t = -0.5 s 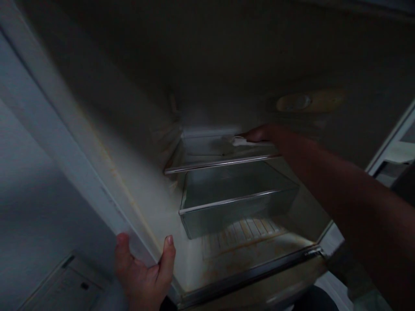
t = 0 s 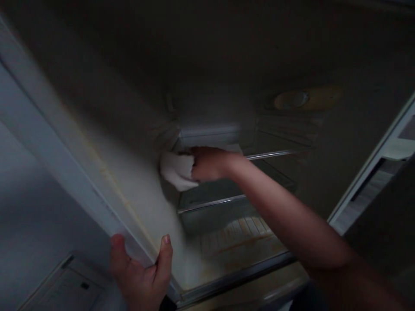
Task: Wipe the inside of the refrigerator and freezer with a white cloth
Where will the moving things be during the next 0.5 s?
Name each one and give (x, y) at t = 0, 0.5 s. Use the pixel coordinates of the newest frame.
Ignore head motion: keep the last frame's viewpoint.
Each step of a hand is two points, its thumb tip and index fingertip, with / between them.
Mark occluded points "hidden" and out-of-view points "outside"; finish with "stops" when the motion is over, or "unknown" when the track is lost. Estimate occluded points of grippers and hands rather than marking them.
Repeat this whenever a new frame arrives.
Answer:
white cloth: (178, 170) (250, 156)
left hand: (169, 236)/(129, 230) (173, 239)/(125, 237)
right hand: (189, 175)/(188, 172) (256, 157)/(249, 146)

